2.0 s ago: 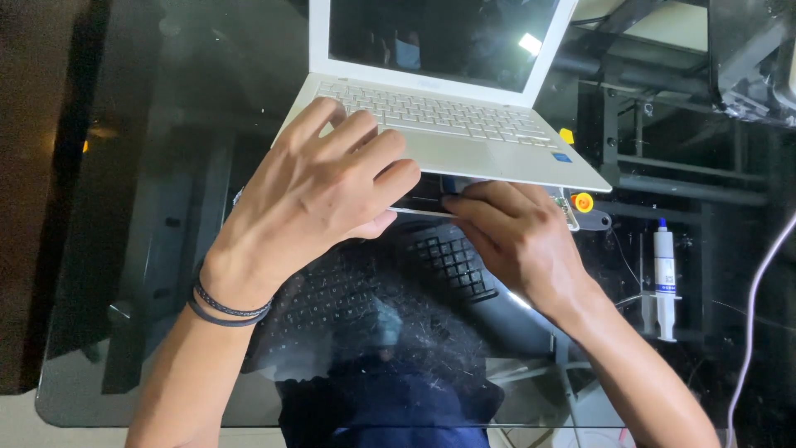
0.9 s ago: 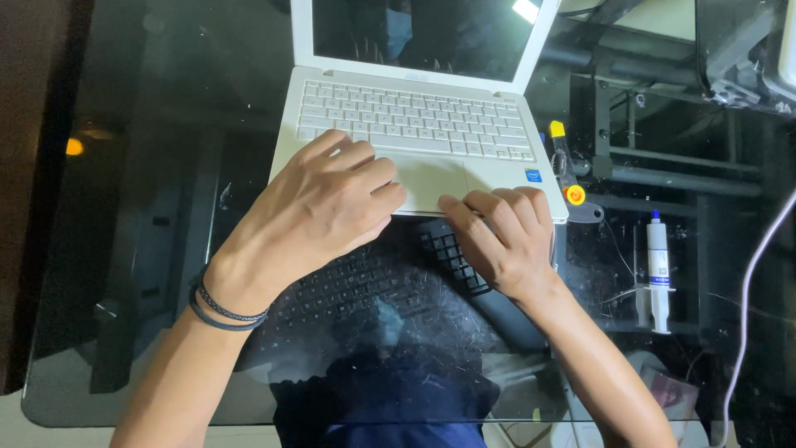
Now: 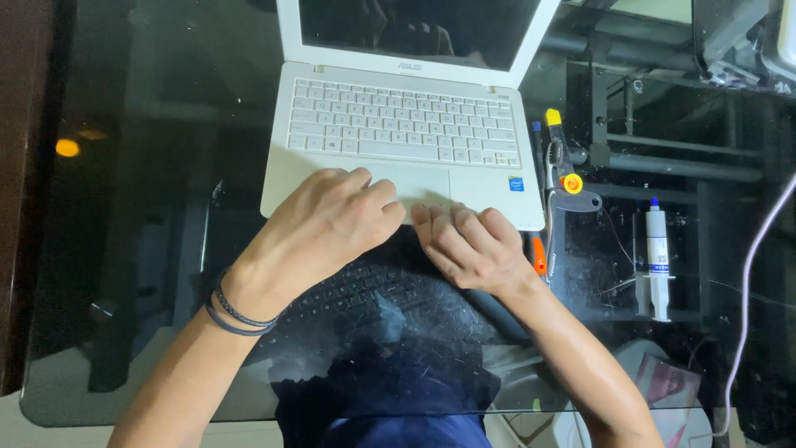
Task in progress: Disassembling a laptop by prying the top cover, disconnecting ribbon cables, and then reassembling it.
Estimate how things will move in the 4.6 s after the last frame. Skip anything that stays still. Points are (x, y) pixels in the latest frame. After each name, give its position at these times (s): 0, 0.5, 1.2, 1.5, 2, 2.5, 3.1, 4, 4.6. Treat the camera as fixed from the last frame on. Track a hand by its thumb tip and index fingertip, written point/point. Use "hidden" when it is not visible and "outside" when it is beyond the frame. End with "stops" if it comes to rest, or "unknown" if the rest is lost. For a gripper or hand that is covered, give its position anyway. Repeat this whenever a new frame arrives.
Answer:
left hand: (359, 191)/(354, 236) (382, 243)/(375, 240) (378, 149)/(370, 96) (383, 144)/(373, 96) (370, 157)/(369, 96) (329, 130)/(308, 84) (327, 147)/(323, 84) (355, 151)/(367, 91) (370, 155)/(374, 92)
right hand: (417, 207)/(424, 215) (414, 245)/(424, 250) (408, 260)/(424, 257) (401, 153)/(403, 111) (386, 128)/(401, 102) (375, 116)/(381, 89) (354, 123)/(343, 103) (434, 120)/(404, 116) (458, 117)/(427, 117)

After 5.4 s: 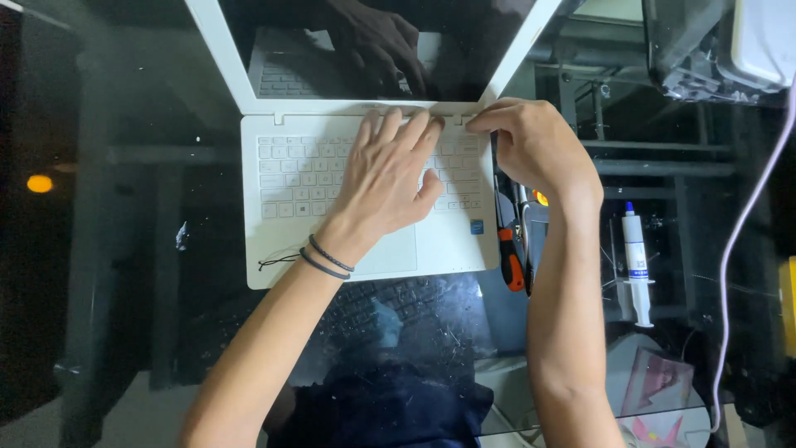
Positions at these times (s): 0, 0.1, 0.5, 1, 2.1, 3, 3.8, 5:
left hand: (427, 175)/(435, 130) (435, 173)/(446, 129) (442, 173)/(443, 124) (445, 180)/(443, 124) (451, 248)/(462, 241) (406, 200)/(402, 244) (299, 246)/(298, 219) (261, 158)/(270, 185)
right hand: (503, 129)/(466, 127) (504, 128)/(466, 129) (504, 128)/(478, 124) (490, 136)/(469, 128) (488, 145)/(470, 137) (515, 219)/(510, 214) (498, 202)/(515, 213) (305, 280)/(344, 290)

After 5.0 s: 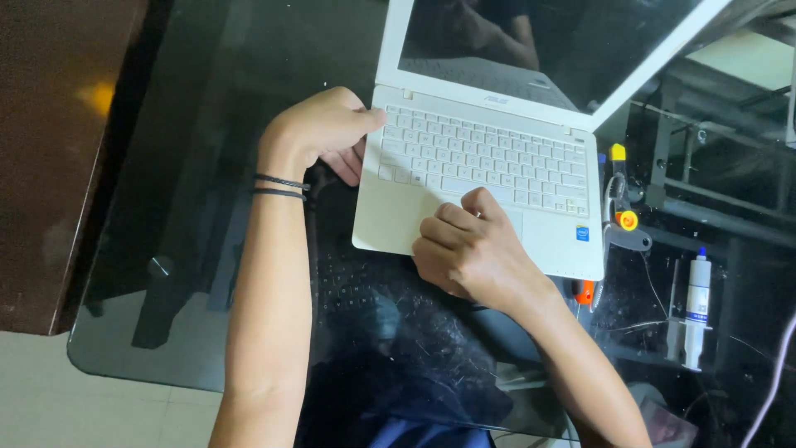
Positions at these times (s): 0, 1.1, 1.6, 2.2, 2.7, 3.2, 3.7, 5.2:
white ASUS laptop: (488, 139) (473, 141) (462, 142) (459, 141) (459, 140) (458, 142) (453, 140) (481, 139)
left hand: (392, 116)/(378, 145) (370, 102)/(341, 127) (492, 152)/(493, 125) (542, 273)/(555, 161) (543, 301)/(578, 195) (557, 214)/(541, 141) (515, 187)/(522, 133) (470, 174)/(456, 127)
right hand: (409, 239)/(440, 258) (576, 166)/(585, 158) (571, 167)/(566, 152) (560, 205)/(564, 171) (592, 149)/(575, 152) (563, 138)/(565, 159) (555, 135)/(567, 147) (634, 32)/outside

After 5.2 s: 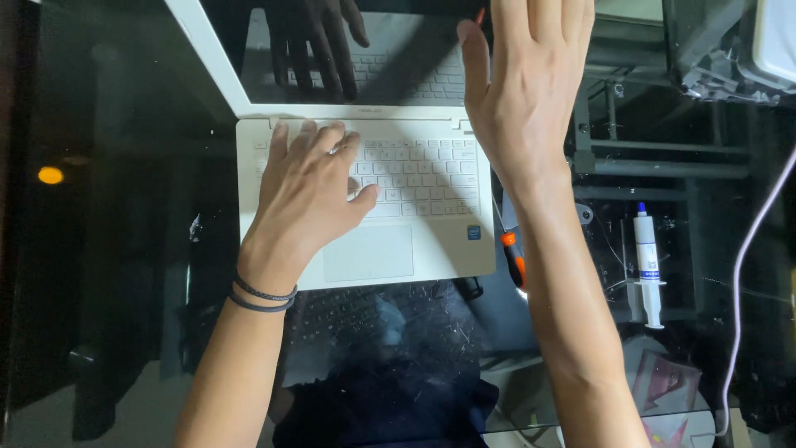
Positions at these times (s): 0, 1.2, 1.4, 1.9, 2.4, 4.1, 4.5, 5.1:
white ASUS laptop: (368, 152) (364, 197) (365, 197) (360, 189) (364, 161) (368, 172) (360, 175) (366, 218)
left hand: (379, 186)/(356, 140) (352, 236)/(343, 202) (343, 225)/(333, 196) (366, 300)/(365, 216) (356, 172)/(357, 166) (242, 133)/(234, 120) (256, 100)/(239, 82) (340, 201)/(283, 143)
right hand: (474, 15)/outside (440, 268)/(428, 245) (431, 268)/(418, 230) (433, 249)/(391, 195) (468, 177)/(462, 148) (535, 146)/(528, 111) (497, 128)/(505, 101) (469, 156)/(475, 137)

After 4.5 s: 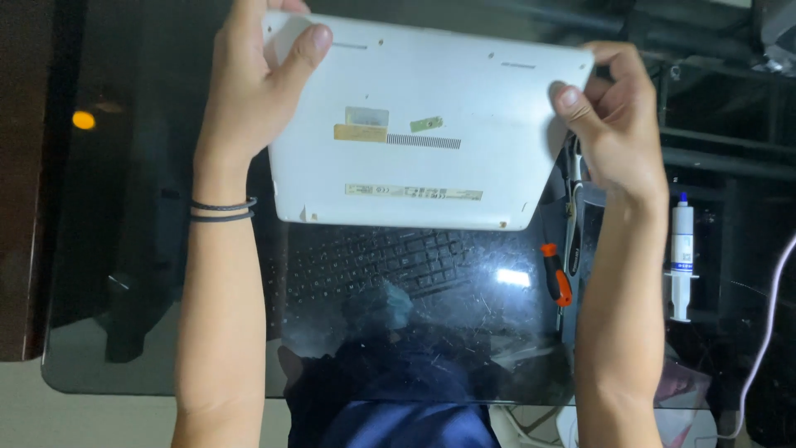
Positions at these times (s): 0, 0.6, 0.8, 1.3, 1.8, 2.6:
white ASUS laptop: (417, 127) (406, 180) stops
black precision screwdriver with blue cap: hidden hidden hidden hidden (600, 93) (557, 52)
left hand: (321, 38)/(302, 21) (384, 159)/(330, 97) (382, 160)/(332, 101) (379, 159)/(339, 103) (383, 158)/(343, 101) (436, 126)/(430, 128)
right hand: (559, 92)/(570, 65) (515, 128)/(523, 110) (517, 129)/(525, 114) (572, 178)/(579, 177) (597, 140)/(592, 146) (515, 78)/(520, 61)

